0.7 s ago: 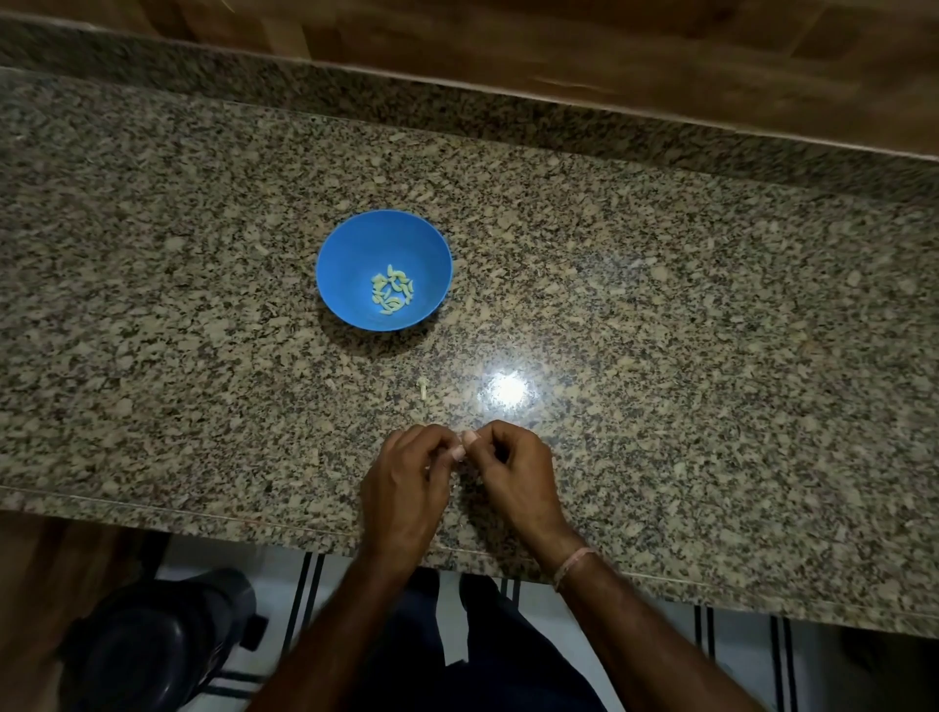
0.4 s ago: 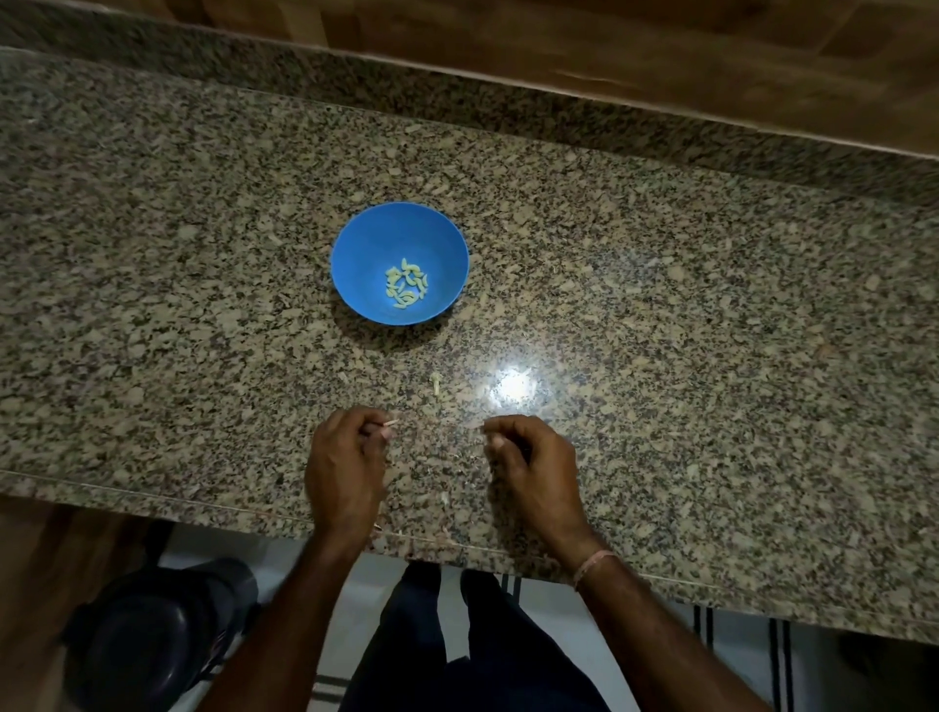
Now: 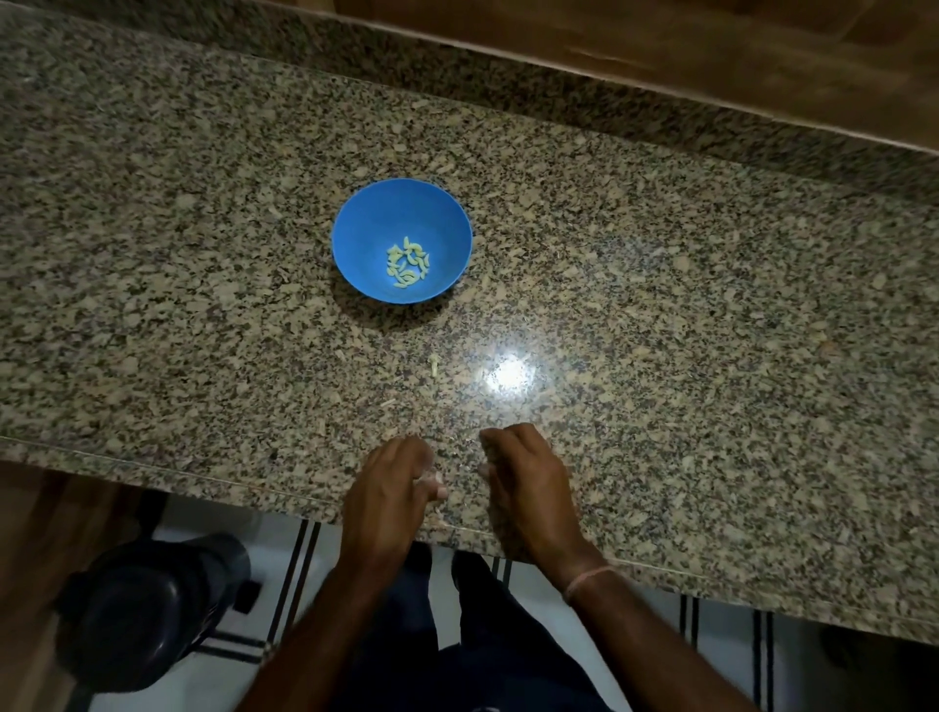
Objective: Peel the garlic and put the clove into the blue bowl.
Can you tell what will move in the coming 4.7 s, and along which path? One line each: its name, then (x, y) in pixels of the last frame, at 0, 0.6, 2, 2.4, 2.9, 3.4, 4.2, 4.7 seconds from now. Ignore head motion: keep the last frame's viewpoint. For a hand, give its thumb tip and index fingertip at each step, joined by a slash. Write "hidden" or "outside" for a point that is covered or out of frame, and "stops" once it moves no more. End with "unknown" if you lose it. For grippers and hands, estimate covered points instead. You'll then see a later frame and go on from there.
bits of papery garlic skin: (430, 479) (394, 449) (385, 452) (379, 462) (413, 475) (370, 515) (366, 517) (356, 525)
thin pale strip of garlic skin: (434, 367) (434, 367) (434, 367) (443, 388) (457, 419) hidden hidden hidden
left hand: (436, 484)/(431, 467) (388, 451)/(391, 444) (363, 425)/(384, 429) (355, 427)/(372, 439) (386, 436)/(407, 439) (330, 481)/(355, 492) (319, 481)/(349, 494) (312, 488)/(340, 505)
right hand: (491, 469)/(480, 436) (437, 451)/(433, 450) (406, 451)/(389, 448) (428, 382)/(413, 373) (468, 430)/(453, 398) (449, 467)/(431, 406) (477, 480)/(470, 411) (420, 470)/(390, 431)

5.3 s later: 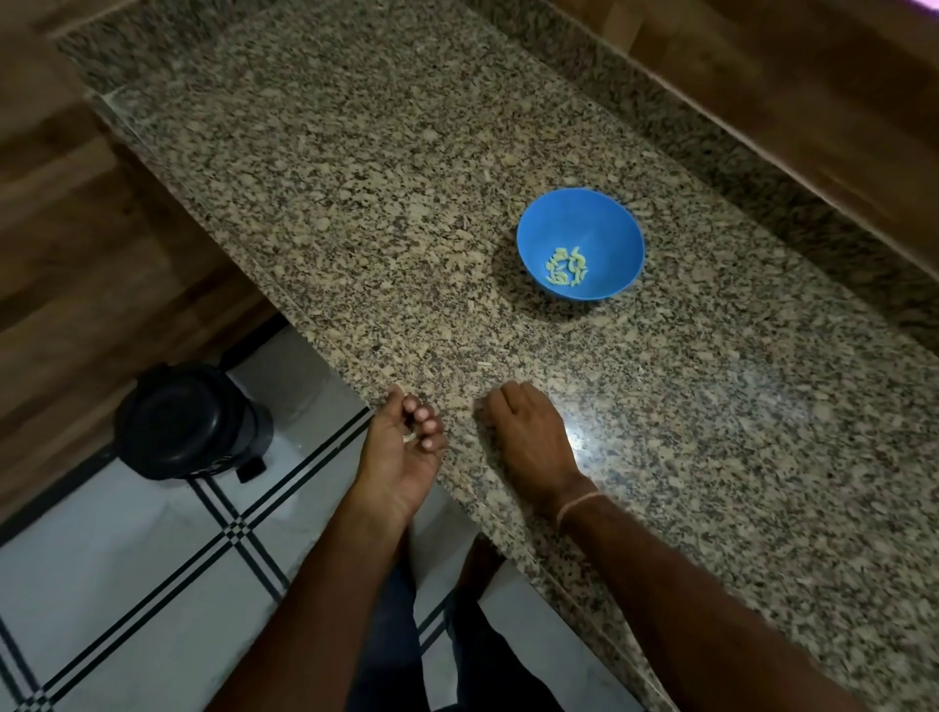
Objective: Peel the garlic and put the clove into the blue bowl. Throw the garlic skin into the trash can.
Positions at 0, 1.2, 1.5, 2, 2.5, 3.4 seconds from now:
left hand: (396, 384)/(411, 408) (14, 472)/(10, 484) (122, 452)/(139, 441) unknown
right hand: (495, 421)/(491, 416) (102, 445)/(87, 443) (178, 440)/(167, 437) unknown

